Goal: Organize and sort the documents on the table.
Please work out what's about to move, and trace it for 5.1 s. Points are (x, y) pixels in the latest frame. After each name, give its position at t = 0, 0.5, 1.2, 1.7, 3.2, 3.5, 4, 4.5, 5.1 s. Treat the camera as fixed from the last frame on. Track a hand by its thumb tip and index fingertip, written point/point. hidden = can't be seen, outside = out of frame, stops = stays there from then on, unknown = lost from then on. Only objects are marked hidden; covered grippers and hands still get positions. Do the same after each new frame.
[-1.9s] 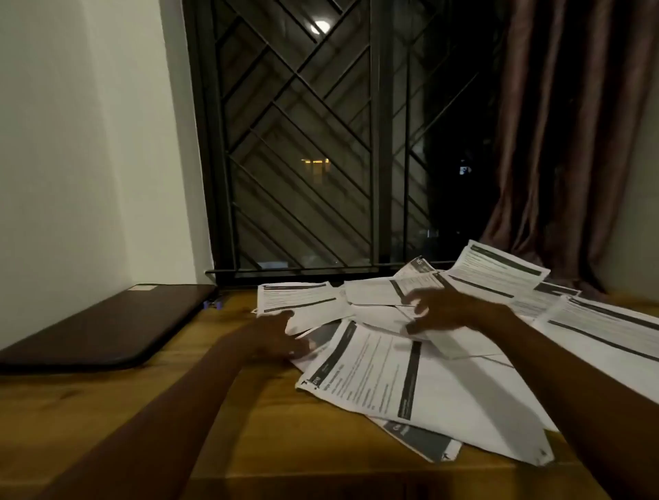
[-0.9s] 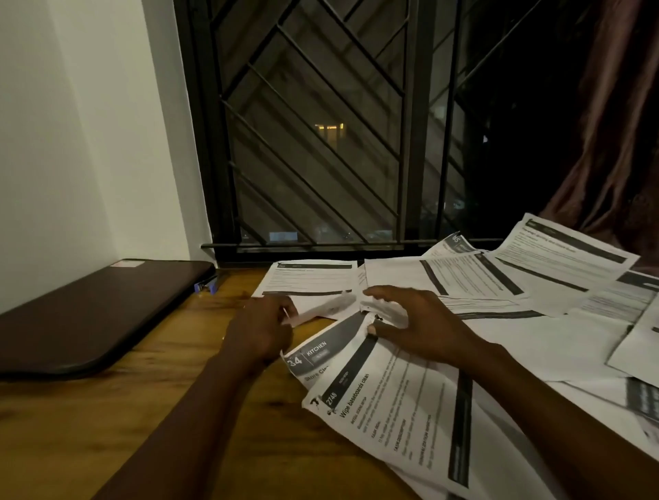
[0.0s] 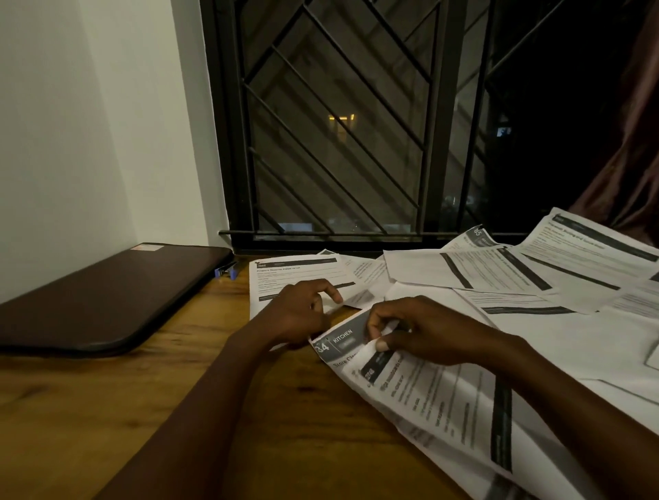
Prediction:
stack of printed papers: (288, 283) (330, 388) (314, 381) (373, 377) (367, 363) (363, 367) (361, 362) (333, 328) (256, 303)
printed sheet 2748: (474, 418) (428, 331) (414, 367) (378, 377) (367, 363) (363, 367) (361, 362) (333, 328) (256, 303)
printed sheet 34 Kitchen: (342, 345) (342, 345) (342, 345) (342, 345) (342, 345) (342, 345) (342, 345) (342, 345) (435, 405)
left hand: (329, 323)/(341, 300) (371, 381)/(382, 363) (301, 299)/(276, 287) (300, 288)/(285, 290) (296, 280)/(272, 279) (306, 288)/(282, 280) (315, 306)/(314, 295) (298, 271)/(307, 265) (221, 287)/(219, 277)
right hand: (373, 341)/(373, 342) (367, 227)/(367, 230) (390, 299)/(409, 254) (369, 319)/(392, 285) (399, 305)/(398, 292) (374, 307)/(385, 289) (380, 312)/(401, 289) (375, 280)/(369, 276) (347, 349)/(330, 312)

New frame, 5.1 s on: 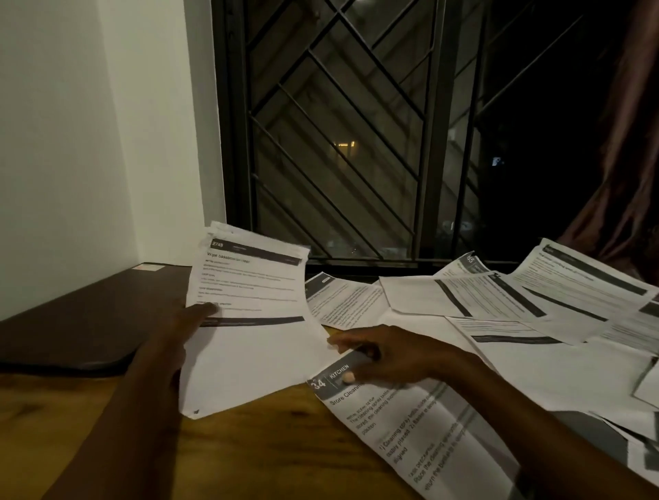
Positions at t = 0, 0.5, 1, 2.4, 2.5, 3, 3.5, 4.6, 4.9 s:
stack of printed papers: (252, 325) (266, 353) (297, 343) (254, 328) (268, 330) (300, 395) (281, 333) (295, 256) (289, 245)
printed sheet 2748: (252, 325) (266, 348) hidden hidden hidden hidden hidden hidden hidden
printed sheet 34 Kitchen: (427, 433) (370, 359) (294, 343) (252, 323) (266, 324) (293, 392) (247, 384) hidden hidden
printed sheet 2933 Living Room: (350, 304) hidden hidden (351, 256) (334, 252) (271, 288) (266, 277) (294, 235) (290, 240)
left hand: (219, 309)/(218, 298) (267, 324)/(274, 302) (260, 319)/(265, 314) (206, 296)/(209, 298) (221, 302)/(228, 299) (261, 304)/(265, 294) (242, 293)/(251, 278) (255, 211)/(253, 198) (248, 190)/(236, 168)
right hand: (341, 373)/(325, 336) (334, 263)/(340, 277) (296, 267)/(304, 239) (384, 273)/(386, 278) (354, 277)/(356, 282) (255, 319)/(261, 327) (332, 285)/(347, 258) (348, 217)/(343, 212) (339, 195)/(351, 169)

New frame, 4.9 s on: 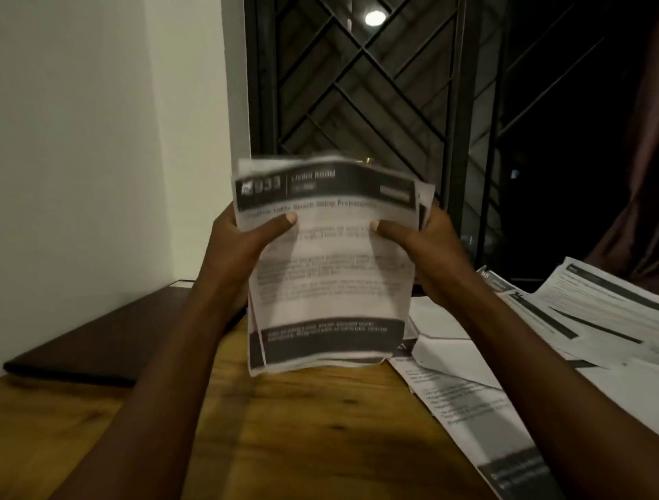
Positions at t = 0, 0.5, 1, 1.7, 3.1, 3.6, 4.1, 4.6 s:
stack of printed papers: (329, 268) (280, 308) (347, 382) (296, 404) (289, 387) (286, 411) (319, 365) (327, 227)
printed sheet 2933 Living Room: (329, 263) (280, 308) (347, 377) (289, 429) hidden hidden hidden hidden
printed sheet 2641 Kitchen: (474, 423) (466, 423) (453, 395) (339, 388) (289, 376) (279, 416) hidden hidden
WS 14 Balcony sheet: hidden hidden hidden (384, 320) (377, 346) (330, 353) (318, 360) (327, 224)
left hand: (294, 219)/(281, 199) (235, 283)/(239, 276) (299, 337)/(303, 332) (302, 341)/(304, 329) (246, 345)/(244, 348) (262, 320)/(271, 332) (271, 322)/(275, 314) (289, 199)/(277, 185)
right hand: (375, 222)/(386, 198) (378, 371)/(399, 334) (386, 310)/(394, 320) (313, 301)/(304, 306) (360, 335)/(359, 310) (284, 364)/(286, 346) (343, 317)/(378, 292) (380, 236)/(378, 225)

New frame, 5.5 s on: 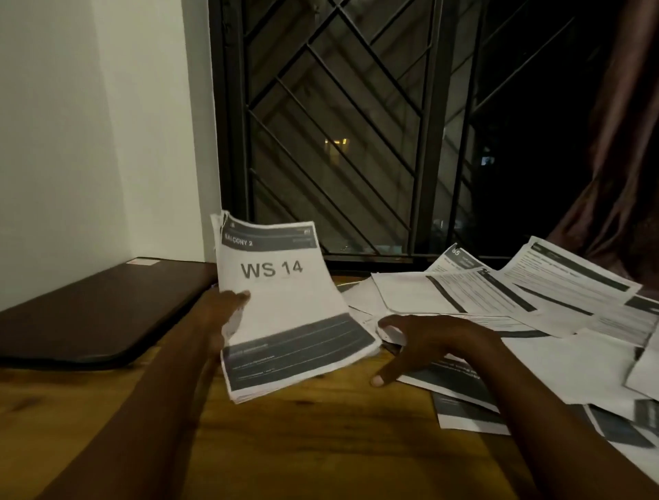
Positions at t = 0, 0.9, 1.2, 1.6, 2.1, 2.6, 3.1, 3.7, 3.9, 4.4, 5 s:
stack of printed papers: (283, 309) (325, 374) (316, 406) (311, 402) (272, 381) (238, 381) (319, 376) (278, 372) (274, 371) (279, 368) (287, 357)
WS 14 Balcony sheet: (283, 304) (324, 369) (315, 416) (309, 412) (271, 386) (232, 365) hidden hidden hidden hidden hidden
printed sheet 2732 Living Room: (453, 373) (402, 322) (312, 348) (305, 325) (286, 285) (347, 334) (323, 366) (273, 367) (271, 366) (272, 361) (281, 357)
WS 16 Living Room sheet: hidden hidden hidden hidden hidden hidden hidden hidden (384, 309) (381, 306) (413, 199)
left hand: (252, 296)/(249, 300) (270, 324)/(283, 304) (274, 287)/(287, 294) (261, 315)/(265, 306) (217, 304)/(223, 291) (236, 303)/(244, 301) (278, 289)/(276, 296) (248, 316)/(244, 306) (236, 313)/(236, 302) (242, 312)/(246, 301) (240, 308)/(242, 297)
right hand: (376, 378)/(376, 320) (365, 264)/(360, 252) (279, 282)/(271, 278) (360, 290)/(365, 287) (348, 285)/(381, 281) (411, 293)/(413, 287) (369, 296)/(373, 303) (364, 303)/(356, 304) (391, 304)/(382, 300) (380, 314)/(382, 305) (467, 189)/(458, 198)

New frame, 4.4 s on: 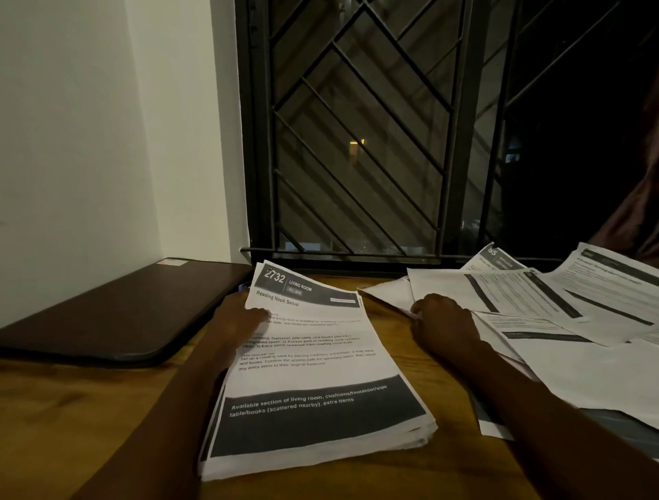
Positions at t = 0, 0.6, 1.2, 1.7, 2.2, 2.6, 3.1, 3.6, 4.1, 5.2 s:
stack of printed papers: (309, 371) (316, 360) (327, 424) (329, 428) (287, 355) (322, 357) (336, 383) (338, 380) (340, 384) (327, 402)
printed sheet 2732 Living Room: (309, 366) (316, 360) (322, 435) (324, 439) hidden hidden hidden hidden hidden hidden
WS 16 Living Room sheet: (412, 309) (452, 198) (350, 319) (352, 333) (293, 329) (322, 347) (336, 372) (338, 375) (340, 378) (327, 452)
printed sheet with thin dark bands: hidden hidden (458, 331) (458, 331) (458, 331) (458, 331) (417, 304) (457, 301) (423, 273) (326, 335)
left hand: (271, 313)/(276, 303) (269, 309)/(272, 298) (288, 298)/(299, 295) (295, 290)/(304, 294) (242, 303)/(244, 304) (260, 309)/(266, 300) (280, 323)/(285, 309) (284, 323)/(294, 307) (282, 324)/(291, 314) (281, 311)/(288, 300)
right hand: (411, 317)/(413, 308) (512, 185)/(502, 196) (287, 344)/(278, 326) (284, 351)/(272, 302) (304, 384)/(289, 378) (335, 311)/(342, 300) (404, 326)/(420, 286) (449, 267)/(439, 260) (501, 211)/(495, 201) (272, 381)/(280, 365)

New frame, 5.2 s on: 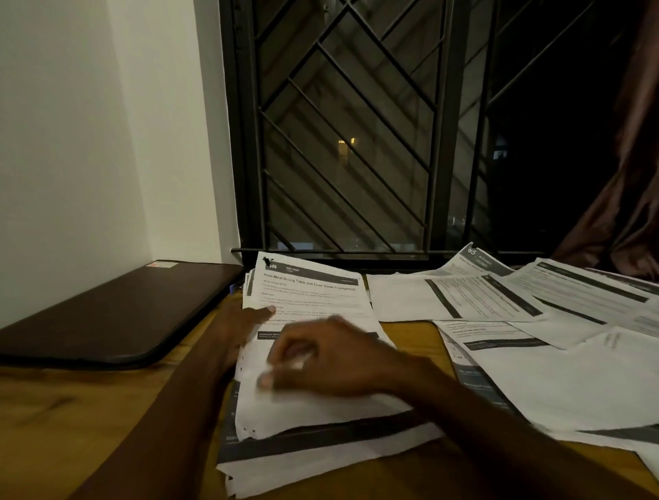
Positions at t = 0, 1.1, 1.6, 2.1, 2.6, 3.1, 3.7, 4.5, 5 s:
stack of printed papers: (319, 397) (288, 405) (317, 388) (323, 377) (321, 381) (318, 377) (319, 378) (311, 382) (301, 382)
printed sheet with thin dark bands: (314, 330) (262, 385) hidden hidden hidden hidden hidden hidden hidden
printed essential oil sheet: (453, 297) (334, 363) (309, 357) (321, 362) (320, 359) (320, 361) (321, 362) (250, 377) hidden
printed sheet 1206 Living Room: hidden (421, 288) (421, 288) (406, 289) (401, 283) (419, 258) (449, 249) (346, 360) (301, 370)
left hand: (271, 309)/(279, 298) (241, 283)/(265, 296) (245, 269)/(275, 291) (277, 315)/(282, 301) (270, 320)/(275, 308) (273, 321)/(280, 306) (272, 320)/(277, 304) (270, 299)/(273, 295) (251, 328)/(256, 313)
right hand: (262, 376)/(270, 361) (366, 318)/(349, 317) (372, 336)/(368, 329) (402, 319)/(414, 292) (411, 304)/(414, 292) (430, 271)/(446, 250) (440, 195)/(446, 199) (365, 298)/(369, 292) (379, 323)/(404, 291)

